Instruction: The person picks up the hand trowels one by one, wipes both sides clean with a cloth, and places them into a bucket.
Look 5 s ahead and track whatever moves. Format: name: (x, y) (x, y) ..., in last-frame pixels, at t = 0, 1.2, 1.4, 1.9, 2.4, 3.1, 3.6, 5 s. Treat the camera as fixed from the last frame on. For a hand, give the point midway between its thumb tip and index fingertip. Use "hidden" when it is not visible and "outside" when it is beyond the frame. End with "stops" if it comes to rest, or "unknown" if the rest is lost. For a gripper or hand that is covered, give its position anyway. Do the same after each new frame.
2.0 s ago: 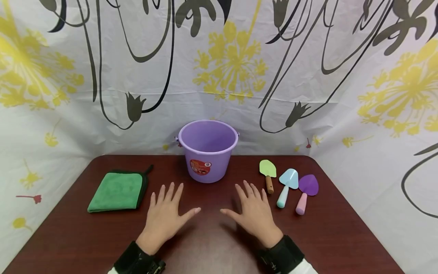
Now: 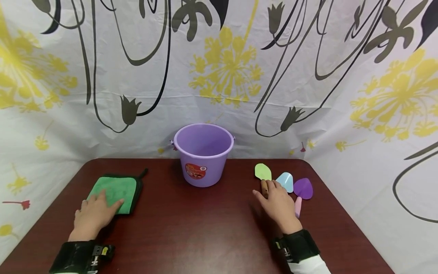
green trowel with wooden handle: (264, 177) (264, 177) (264, 177) (263, 177) (263, 177) (261, 176) (254, 176) (244, 173)
left hand: (114, 194) (94, 202) (97, 206) (101, 204) unknown
right hand: (263, 187) (267, 185) (265, 187) (266, 191) (264, 191) (267, 188) (260, 180) (256, 173)

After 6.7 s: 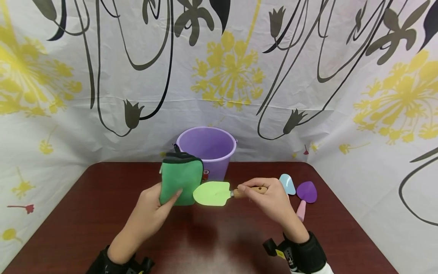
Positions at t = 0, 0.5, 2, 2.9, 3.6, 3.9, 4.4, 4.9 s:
green folded cloth: (181, 180) (204, 191) (197, 185) (197, 185) (189, 179) (189, 176) (191, 174) (190, 178)
green trowel with wooden handle: (224, 193) (225, 195) (220, 192) (218, 192) (216, 190) (217, 190) (218, 189) (213, 193)
left hand: (182, 190) (200, 195) (213, 192) (219, 200) (207, 194) (201, 190) (194, 184) (202, 188)
right hand: (242, 190) (240, 191) (227, 197) (224, 203) (226, 204) (228, 204) (231, 204) (226, 205)

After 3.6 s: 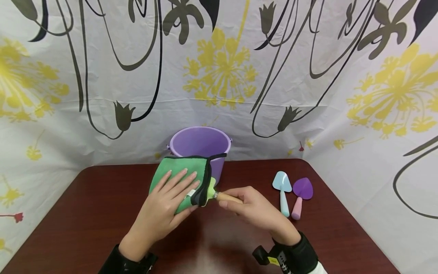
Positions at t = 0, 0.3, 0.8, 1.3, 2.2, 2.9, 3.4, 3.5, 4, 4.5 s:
green folded cloth: (181, 181) (181, 178) (183, 177) (182, 181) (193, 194) (189, 191) (181, 181) (181, 180) (181, 185) (183, 180)
left hand: (200, 196) (194, 192) (186, 186) (195, 190) (216, 207) (211, 206) (197, 195) (195, 193) (185, 186) (190, 191)

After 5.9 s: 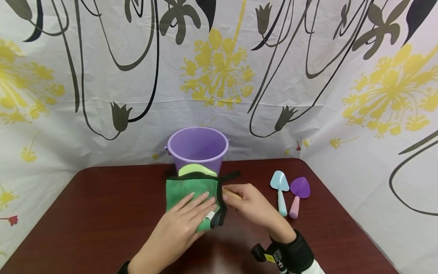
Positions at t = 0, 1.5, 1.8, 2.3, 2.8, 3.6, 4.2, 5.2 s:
green folded cloth: (194, 199) (179, 184) (186, 192) (194, 201) (194, 199) (188, 194) (181, 187) (176, 201)
left hand: (213, 221) (196, 195) (207, 204) (219, 216) (218, 213) (211, 205) (199, 196) (176, 189)

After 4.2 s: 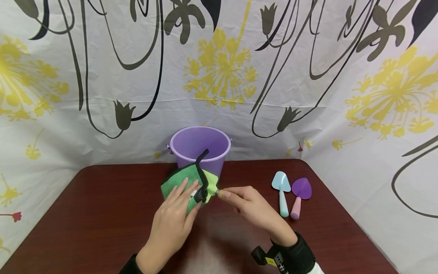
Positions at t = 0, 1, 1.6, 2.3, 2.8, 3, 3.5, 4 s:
green folded cloth: (184, 186) (179, 200) (181, 205) (183, 202) (182, 204) (184, 204) (199, 215) (206, 223)
left hand: (202, 196) (179, 188) (173, 193) (176, 190) (176, 190) (179, 193) (193, 204) (203, 212)

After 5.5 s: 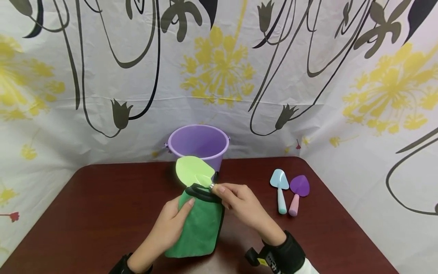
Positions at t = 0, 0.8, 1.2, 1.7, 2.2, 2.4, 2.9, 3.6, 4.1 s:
green folded cloth: (197, 222) (190, 221) (195, 219) (192, 220) (186, 213) (177, 203) (175, 200) (194, 218) (196, 221)
left hand: (198, 203) (190, 202) (191, 197) (185, 194) (172, 187) (161, 181) (159, 179) (185, 193) (188, 194)

